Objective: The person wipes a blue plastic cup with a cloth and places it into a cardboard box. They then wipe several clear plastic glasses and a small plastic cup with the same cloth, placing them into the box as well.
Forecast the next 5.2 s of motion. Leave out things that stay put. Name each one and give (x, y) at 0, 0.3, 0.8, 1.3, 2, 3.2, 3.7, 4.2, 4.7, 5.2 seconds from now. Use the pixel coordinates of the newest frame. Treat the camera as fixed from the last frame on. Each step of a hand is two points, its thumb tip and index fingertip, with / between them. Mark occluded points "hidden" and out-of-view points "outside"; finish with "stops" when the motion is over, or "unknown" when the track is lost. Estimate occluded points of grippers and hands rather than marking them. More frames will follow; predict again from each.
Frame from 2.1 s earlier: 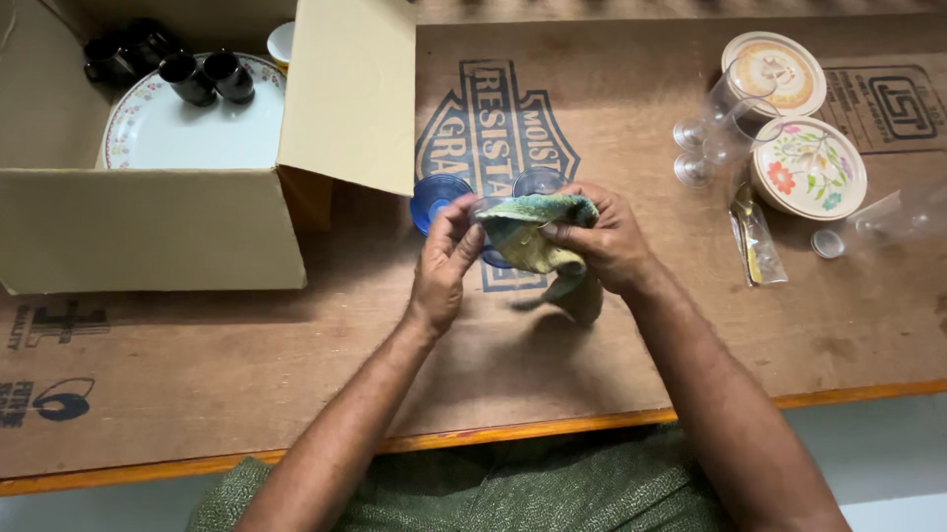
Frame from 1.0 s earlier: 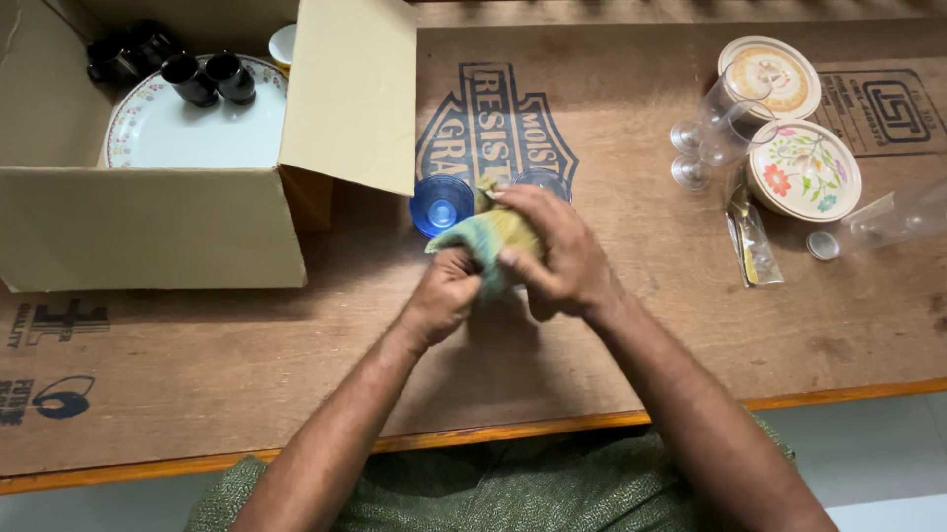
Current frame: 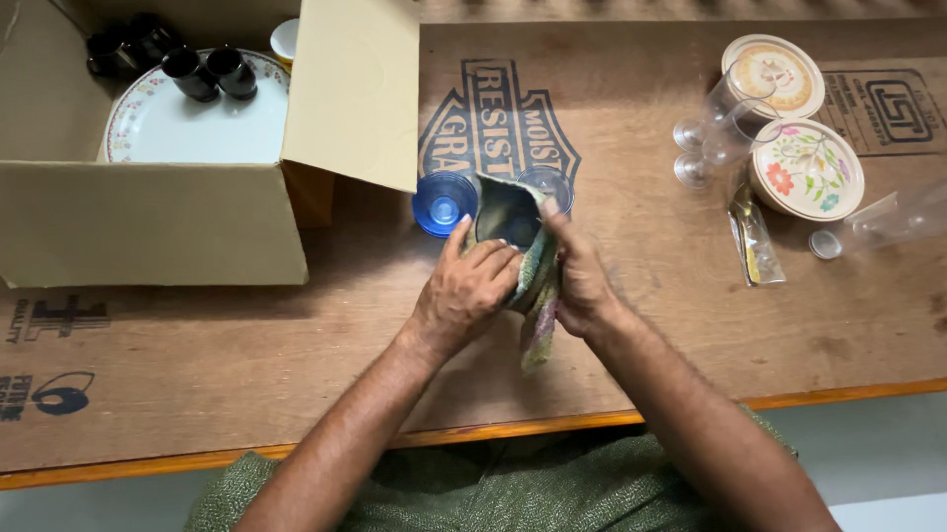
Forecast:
green and yellow cloth: (525, 251) (527, 230) (558, 221) (506, 209) (515, 227) (515, 267) (510, 223) (510, 232) (485, 216) (535, 209)
translucent blue cup: (511, 236) (508, 255) (489, 226) (478, 238) (496, 254) (491, 251) (495, 261) (486, 257) (480, 251) (450, 223)
left hand: (507, 276)/(519, 255) (526, 288)/(524, 242) (516, 279)/(461, 202) (505, 279)/(481, 208) (524, 295)/(497, 230) (509, 296)/(485, 211) (499, 284)/(474, 213) (520, 302)/(472, 224) (503, 275)/(476, 209) (469, 226)/(434, 209)
right hand: (554, 209)/(517, 227) (526, 224)/(512, 221) (604, 170)/(559, 199) (521, 266)/(506, 248) (514, 235)/(513, 198) (528, 290)/(504, 267) (495, 243)/(485, 236) (488, 268)/(486, 234) (513, 254)/(488, 252) (564, 210)/(535, 193)

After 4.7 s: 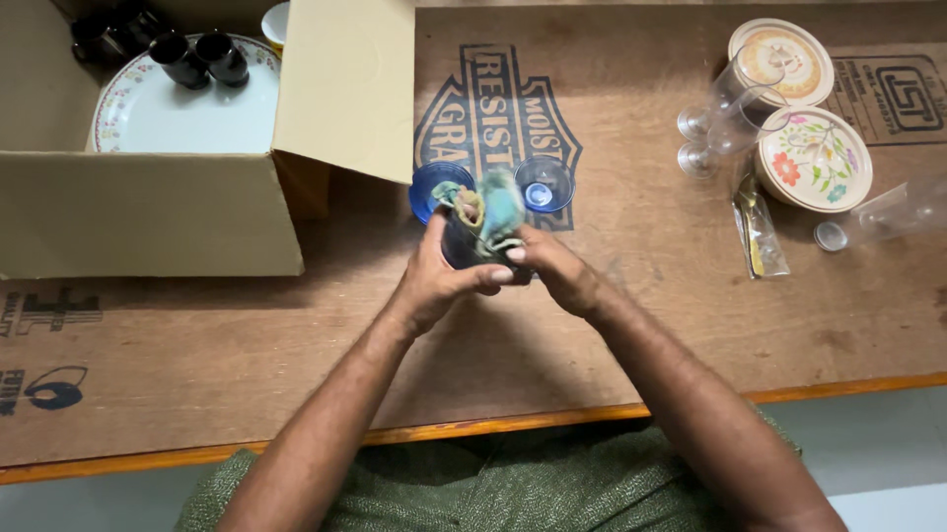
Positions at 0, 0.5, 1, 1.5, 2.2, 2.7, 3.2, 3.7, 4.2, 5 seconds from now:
green and yellow cloth: (485, 211) (536, 204) (488, 204) (501, 202) (531, 195) (508, 243) (486, 252) (543, 221) (523, 229) (597, 188)
translucent blue cup: (479, 247) (449, 219) (488, 239) (524, 258) (489, 243) (461, 205) (444, 194) (444, 196) (449, 197) (517, 172)
stack of blue cups: (435, 191) (435, 191) (435, 191) (435, 191) (435, 191) (435, 191) (435, 191) (435, 191) (451, 203) (522, 180)
translucent blue cup: (543, 185) (543, 185) (543, 185) (543, 185) (543, 185) (543, 185) (543, 185) (543, 185) (554, 188) (681, 161)
left hand: (502, 272)/(475, 203) (468, 222)/(433, 204) (486, 243)/(495, 233) (518, 286)/(528, 280) (485, 288)/(497, 274) (461, 247)/(469, 228) (443, 230)/(453, 214) (440, 231)/(454, 211) (456, 230)/(436, 184) (526, 207)/(471, 165)
right hand: (513, 250)/(488, 248) (565, 206)/(536, 187) (500, 277)/(500, 212) (537, 205)/(514, 197) (520, 230)/(517, 204) (495, 248)/(491, 252) (482, 278)/(490, 246) (558, 245)/(555, 229) (561, 236)/(547, 225) (597, 238)/(616, 208)

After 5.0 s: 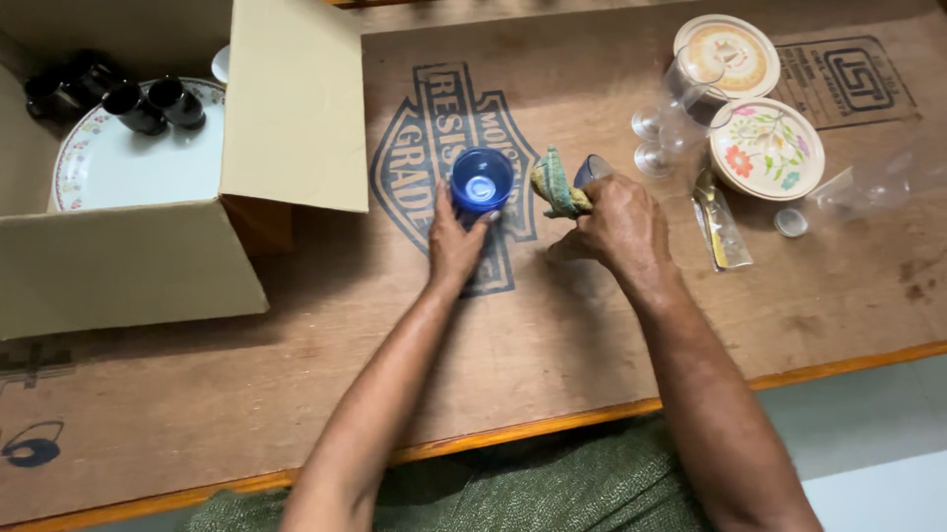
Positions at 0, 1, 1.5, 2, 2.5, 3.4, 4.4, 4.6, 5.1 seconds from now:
green and yellow cloth: (558, 189) (404, 267) (481, 217) (464, 253) (456, 257) (456, 255) (500, 234) (454, 270) (479, 270)
translucent blue cup: (481, 179) (502, 176) stops
translucent blue cup: (592, 176) (496, 227) (444, 254) (474, 283) (402, 234) (414, 276) (435, 298) (441, 303) (417, 294)
left hand: (495, 212)/(436, 175) (452, 276)/(465, 248) (473, 289)/(494, 257) (483, 314)/(509, 291) (419, 239)/(427, 219) (437, 258)/(423, 232) (422, 282)/(449, 239) (425, 285)/(451, 241) (463, 320)/(439, 241)
right hand: (563, 240)/(579, 208) (453, 293)/(437, 260) (516, 215)/(474, 223) (493, 222)/(476, 217) (447, 309)/(446, 264) (451, 297)/(445, 262) (535, 217)/(520, 190) (476, 289)/(445, 226) (489, 269)/(470, 264)

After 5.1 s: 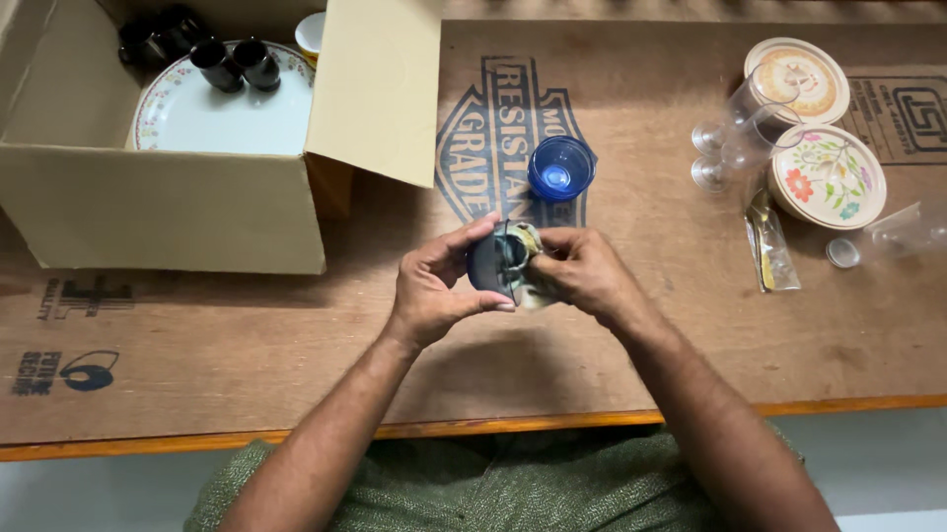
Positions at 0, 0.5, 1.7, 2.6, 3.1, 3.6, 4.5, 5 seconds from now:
green and yellow cloth: (521, 262) (493, 246) (569, 264) (577, 285) stops
stack of blue cups: (558, 176) (558, 176) (558, 176) (562, 169) (569, 173) (567, 180) (528, 64) (293, 143)
translucent blue cup: (493, 262) (493, 272) (475, 241) (560, 164) (570, 168) (572, 173) (525, 58) (306, 138)
open cardboard box: (185, 137) (185, 137) (185, 137) (185, 137) (185, 137) (194, 140) (260, 165) (297, 154)
left hand: (507, 305)/(492, 225) (495, 272)/(499, 238) (470, 244)/(450, 201) (571, 197)/(545, 171) (512, 158)/(491, 130) (359, 162)/(352, 159) (402, 131)/(365, 93) (275, 142)/(279, 140)
right hand: (531, 262)/(512, 255) (500, 275)/(505, 208) (595, 270)/(603, 262) (583, 189)/(590, 157) (589, 169)/(589, 170) (583, 186)/(583, 186) (556, 73)/(578, 55) (306, 132)/(310, 138)

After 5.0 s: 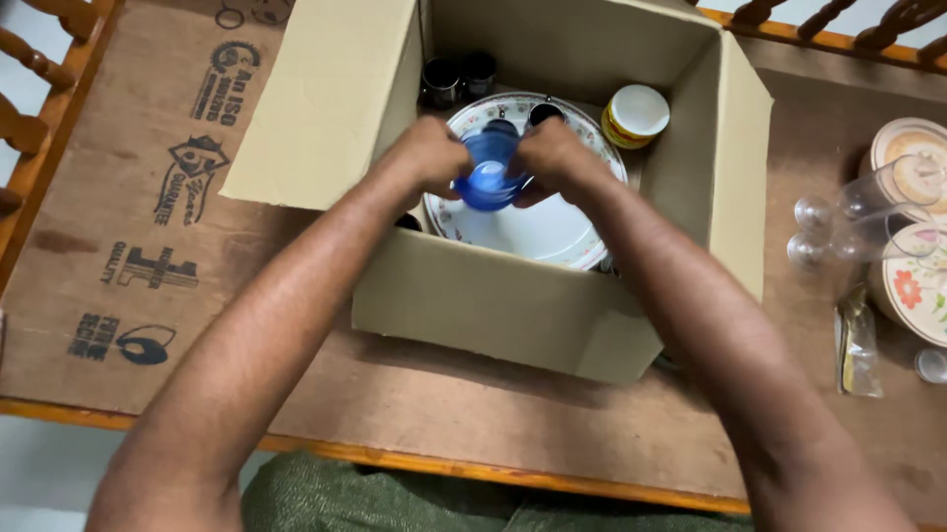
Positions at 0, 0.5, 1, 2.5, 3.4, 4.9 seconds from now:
stack of blue cups: (490, 171) (479, 169) (464, 152) (371, 97) stops
translucent blue cup: (490, 163) (479, 161) (464, 143) (204, 98) (204, 98) hidden
pair of clear stemmed glasses: (866, 217) (866, 217) (866, 217) (866, 217) (740, 275) (734, 246)
lidded bowl with floral pattern: (920, 284) (920, 284) (920, 284) (920, 284) (920, 284) outside
left hand: (473, 168)/(462, 159) (458, 162)/(453, 150) (456, 135)/(415, 128) (184, 208)/(175, 208) (662, 369)/(658, 310) (792, 367)/(776, 361)
right hand: (512, 166)/(508, 170) (489, 165)/(492, 162) (501, 129)/(513, 152) (898, 151)/(911, 117) (759, 278)/(760, 252) (924, 269)/outside

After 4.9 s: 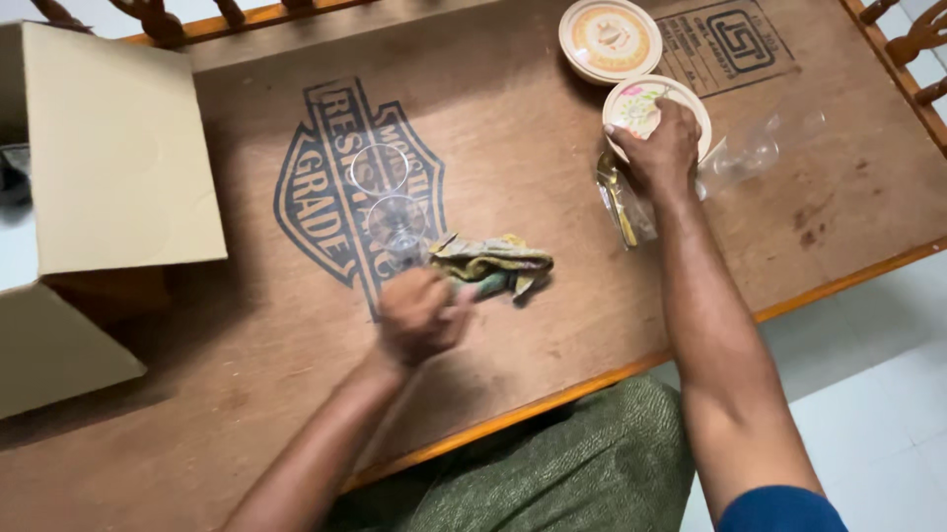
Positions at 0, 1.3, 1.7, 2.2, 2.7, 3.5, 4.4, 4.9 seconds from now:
lidded bowl with floral pattern: (656, 120) (457, 145) (460, 145) (451, 153) stops
lidded bowl with orange pattern: (610, 38) (609, 30) (588, 43) (533, 89) stops
packet of gold spoons: (620, 202) (620, 202) (620, 202) (620, 202) (620, 202) (620, 202) (533, 196) (514, 220)
clear plastic bottle: (759, 152) (759, 152) (759, 152) (759, 152) (759, 152) (686, 144) (571, 152) (568, 153)
left hand: (468, 290)/(449, 292) (492, 206)/(435, 166) (492, 207)/(438, 170) (483, 209)/(433, 176) (484, 206)/(434, 184) (525, 216)/(486, 183) (531, 213)/(503, 176) (465, 299)/(440, 260)
right hand: (609, 131)/(664, 99) (565, 75)/(608, 30) (593, 89)/(597, 46) (541, 161)/(546, 104) (831, 174)/(907, 159) (740, 137)/(705, 112) (623, 145)/(578, 118) (538, 234)/(575, 170)

